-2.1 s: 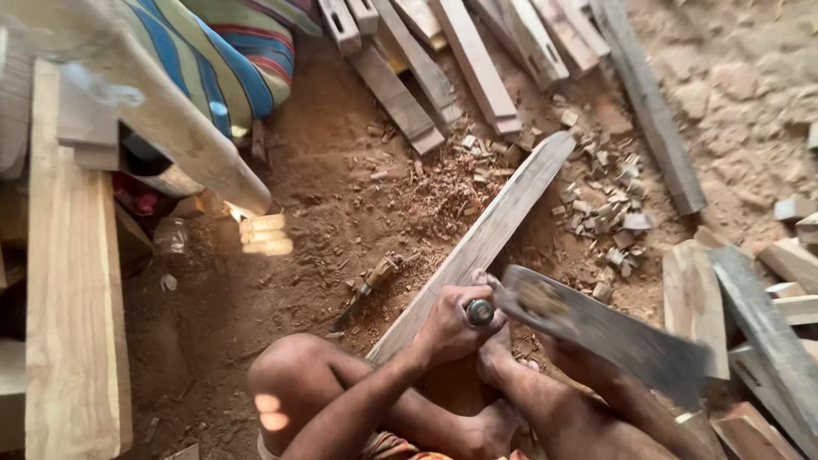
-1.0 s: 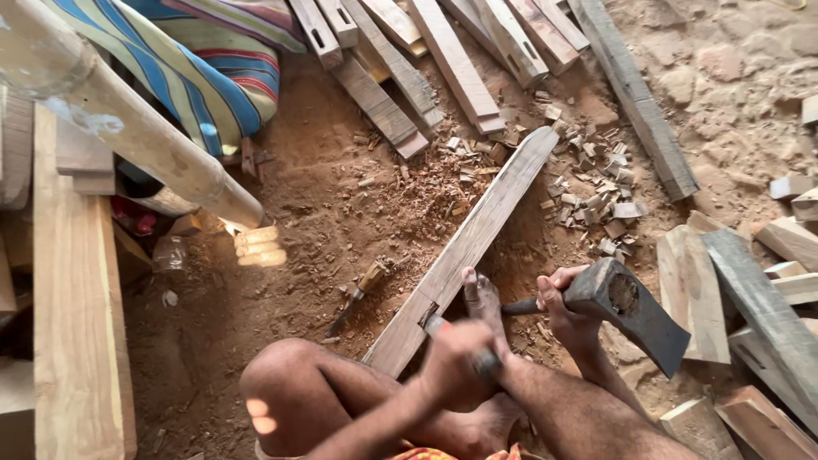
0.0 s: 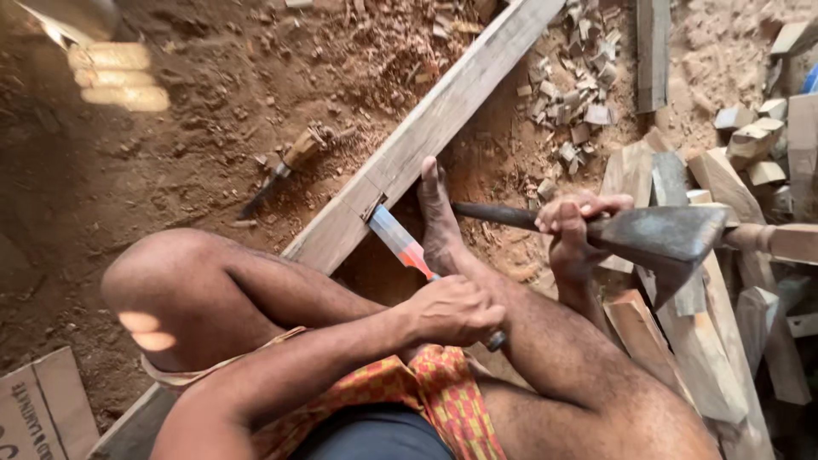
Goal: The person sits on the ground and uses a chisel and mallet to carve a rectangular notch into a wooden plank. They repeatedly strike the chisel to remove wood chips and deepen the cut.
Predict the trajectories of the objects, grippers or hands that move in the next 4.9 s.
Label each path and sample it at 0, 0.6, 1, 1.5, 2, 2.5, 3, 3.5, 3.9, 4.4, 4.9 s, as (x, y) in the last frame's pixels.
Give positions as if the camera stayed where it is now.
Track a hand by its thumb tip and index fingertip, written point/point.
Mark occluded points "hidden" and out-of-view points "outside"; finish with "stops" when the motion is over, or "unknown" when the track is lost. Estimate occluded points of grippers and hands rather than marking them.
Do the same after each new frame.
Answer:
adze with iron head and dark handle: (620, 231) (609, 247) (598, 259) (582, 255) (584, 250) (606, 293) (622, 289) (638, 289) (630, 264) (528, 226) (592, 276)
wide chisel with red neck: (428, 272) (263, 175) (289, 175) (259, 135) (249, 139) stops
narrow chisel with wooden handle: (281, 171) (281, 171) (281, 171) (296, 165) (310, 158) (413, 144) (423, 149) (436, 171) (457, 203) (450, 210) (450, 197)
left hand: (492, 323)/(489, 314) (370, 218)/(358, 177) (396, 166)/(360, 116) (341, 88)/(318, 77) (327, 158)/(322, 130) (457, 176)/(433, 165) (466, 182)/(448, 166) (477, 198)/(451, 188) (486, 235)/(455, 212) (449, 228)/(445, 209) (466, 208)/(452, 197)
right hand: (567, 202)/(591, 204) (554, 216)/(579, 221) (533, 224)/(563, 226) (440, 163)/(426, 161) (459, 181)/(429, 175) (452, 187)/(420, 179) (438, 183)/(418, 179) (439, 192)/(421, 186) (437, 200)/(419, 194) (440, 205)/(419, 196) (436, 194)/(414, 187)

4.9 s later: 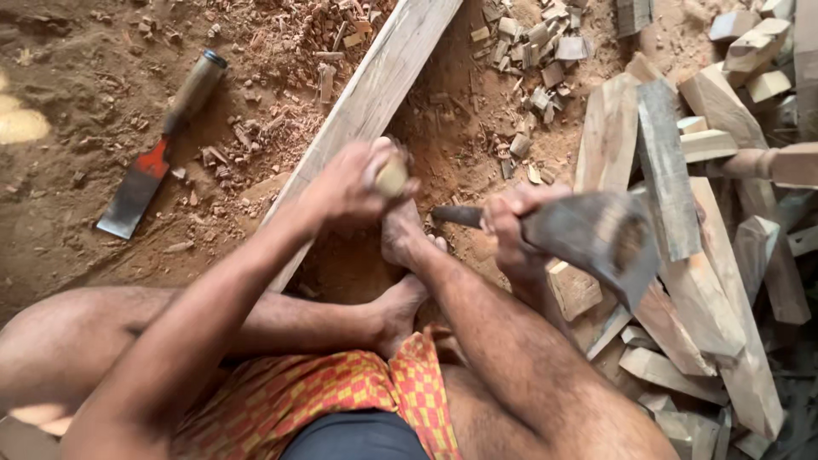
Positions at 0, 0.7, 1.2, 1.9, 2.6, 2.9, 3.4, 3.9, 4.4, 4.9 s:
adze with iron head and dark handle: (562, 230) (560, 233) (604, 237) (560, 207) (527, 204) (415, 218) (372, 200) (390, 197) (396, 190) (519, 227)
narrow chisel with wooden handle: (389, 176) (370, 130) (277, 141) (255, 151) (281, 171) hidden hidden hidden hidden (352, 172)
left hand: (419, 179)/(403, 169) (409, 146)/(384, 161) (338, 129)/(331, 146) (290, 129)/(297, 139) (329, 162)/(327, 169) (372, 204)/(365, 191) (360, 203)/(358, 187) (361, 209)/(371, 176) (357, 202)/(371, 169) (378, 168)/(361, 172)
right hand: (385, 169)/(366, 162) (392, 153)/(359, 150) (378, 143)/(357, 147) (396, 142)/(377, 150) (370, 205)/(403, 143) (380, 217)/(394, 155) (375, 238)/(367, 211) (372, 232)/(376, 186) (374, 221)/(385, 168) (384, 139)/(363, 140)

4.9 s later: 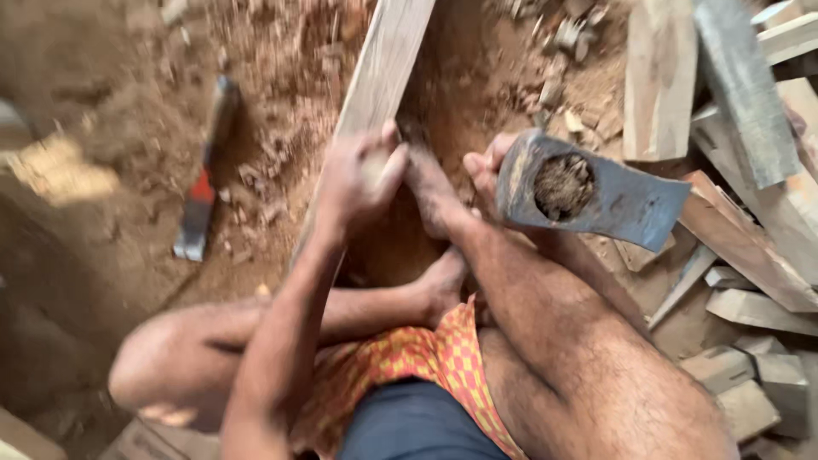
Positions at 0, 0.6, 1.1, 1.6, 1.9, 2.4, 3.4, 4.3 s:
adze with iron head and dark handle: (562, 189) (554, 205) (584, 227) (640, 221) (627, 223) (601, 246) (541, 107) (591, 174)
narrow chisel with wooden handle: (373, 172) (370, 127) (315, 178) (340, 175) (360, 151) (315, 149) (389, 148) (387, 148)
left hand: (399, 161)/(384, 167) (411, 108)/(388, 113) (358, 162)/(325, 154) (369, 183)/(370, 186) (394, 124)/(385, 141) (345, 126)/(345, 164) (427, 146)/(417, 146) (414, 142)/(392, 158)
right hand: (401, 128)/(384, 129) (387, 133)/(372, 134) (395, 130)/(374, 136) (398, 127)/(371, 162) (408, 135)/(383, 141) (403, 128)/(379, 137) (408, 144)/(408, 138) (386, 144)/(379, 139)

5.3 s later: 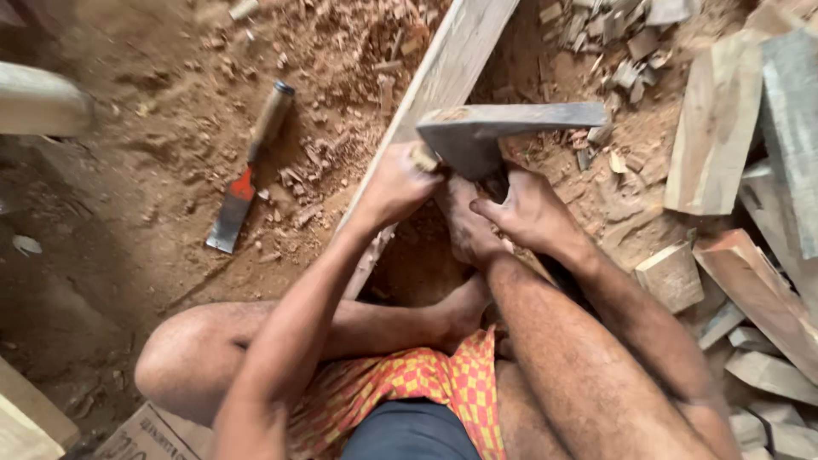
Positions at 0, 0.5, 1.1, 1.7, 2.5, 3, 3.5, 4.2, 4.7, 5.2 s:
adze with iron head and dark handle: (486, 138) (477, 147) (604, 215) (654, 247) (710, 159) (593, 184) (704, 213) outside (506, 158) (636, 213)
narrow chisel with wooden handle: (419, 162) (395, 215) (432, 136) (422, 210) (443, 163) (444, 160) (455, 140) (465, 149) (415, 227) (449, 140)
left hand: (453, 157)/(448, 157) (439, 210)/(432, 188) (463, 134)/(447, 151) (462, 226)/(437, 212) (471, 161)/(463, 166) (459, 150)/(451, 142) (474, 155)/(462, 162) (495, 172)/(478, 168) (457, 216)/(434, 210) (473, 142)/(457, 147)
right hand: (471, 204)/(473, 178) (464, 208)/(471, 179) (434, 183)/(429, 152) (427, 172)/(428, 151) (428, 184)/(420, 178) (428, 183)/(421, 179) (425, 186)/(416, 182) (424, 181)/(418, 177) (483, 206)/(491, 179) (446, 169)/(430, 155)

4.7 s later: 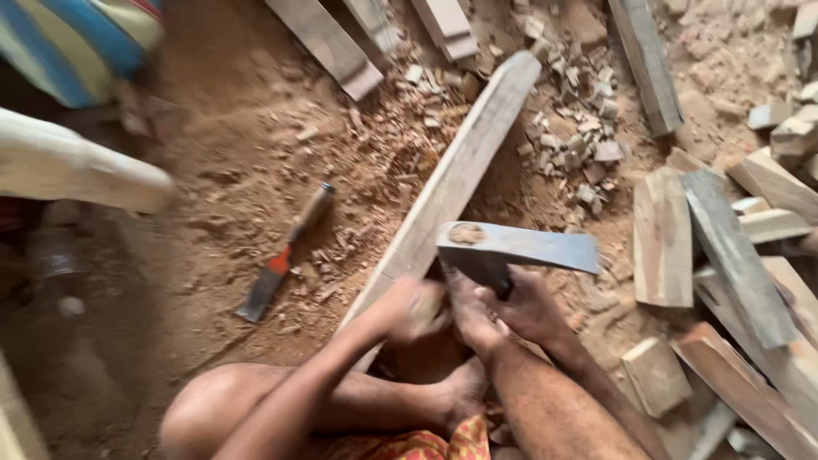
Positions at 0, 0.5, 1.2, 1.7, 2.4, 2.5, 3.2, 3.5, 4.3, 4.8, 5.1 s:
adze with iron head and dark handle: (498, 256) (606, 302) (628, 331) (633, 327) (635, 321) (633, 320) (635, 330) (505, 328) (585, 284) (652, 337) (640, 357)
narrow chisel with wooden handle: (424, 308) (453, 239) (441, 246) (324, 323) (333, 276) (372, 267) (423, 310) (432, 308) (451, 304) (380, 359) (390, 365)
left hand: (461, 299)/(440, 295) (472, 241)/(459, 245) (465, 238)/(452, 249) (380, 303)/(405, 246) (372, 276)/(363, 255) (402, 267)/(386, 262) (456, 315)/(434, 313) (442, 333)/(448, 313) (471, 308)/(459, 299) (417, 375)/(402, 374) (432, 365)/(413, 367)
right hand: (481, 294)/(486, 272) (450, 262)/(436, 252) (454, 253)/(428, 253) (446, 244)/(441, 242) (436, 248)/(439, 260) (435, 248)/(438, 257) (432, 277)/(437, 246) (436, 288)/(449, 248) (423, 274)/(431, 253) (444, 247)/(447, 240) (450, 254)/(454, 235)

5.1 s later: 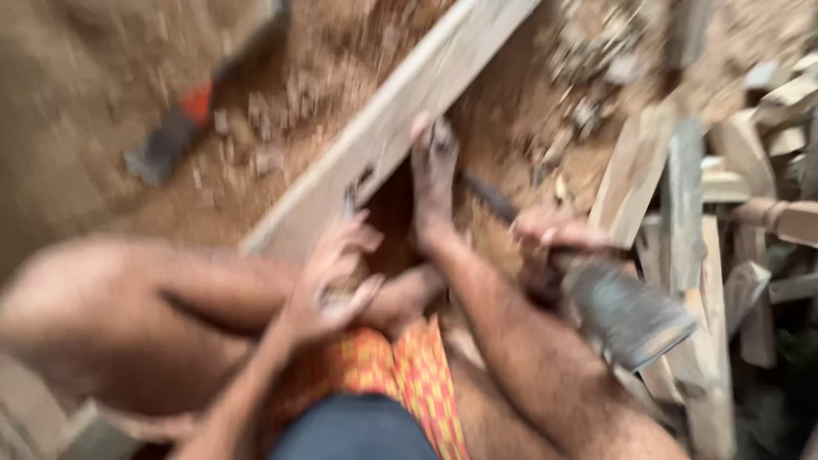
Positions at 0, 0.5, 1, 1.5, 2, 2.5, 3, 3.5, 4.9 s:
adze with iron head and dark handle: (594, 287) (598, 294) (651, 323) (527, 233) (424, 202) (576, 241) (555, 205) (557, 252) (668, 281)
narrow chisel with wooden handle: (343, 262) (340, 215) (372, 167) (360, 197) (350, 212) (362, 190) (378, 170) (287, 235) (368, 175)
left hand: (392, 269)/(371, 269) (402, 253)/(372, 220) (415, 176)/(392, 183) (402, 211)/(383, 210) (389, 210)/(391, 189) (392, 208)/(372, 204) (420, 170)/(403, 181) (318, 231)/(312, 229) (411, 188)/(385, 184)
right hand: (425, 144)/(434, 122) (419, 143)/(428, 121) (430, 137)/(429, 133) (421, 181)/(435, 145) (429, 230)/(430, 193) (518, 184)/(533, 148) (413, 141)/(413, 118) (412, 136)/(412, 123) (394, 180)/(427, 139)

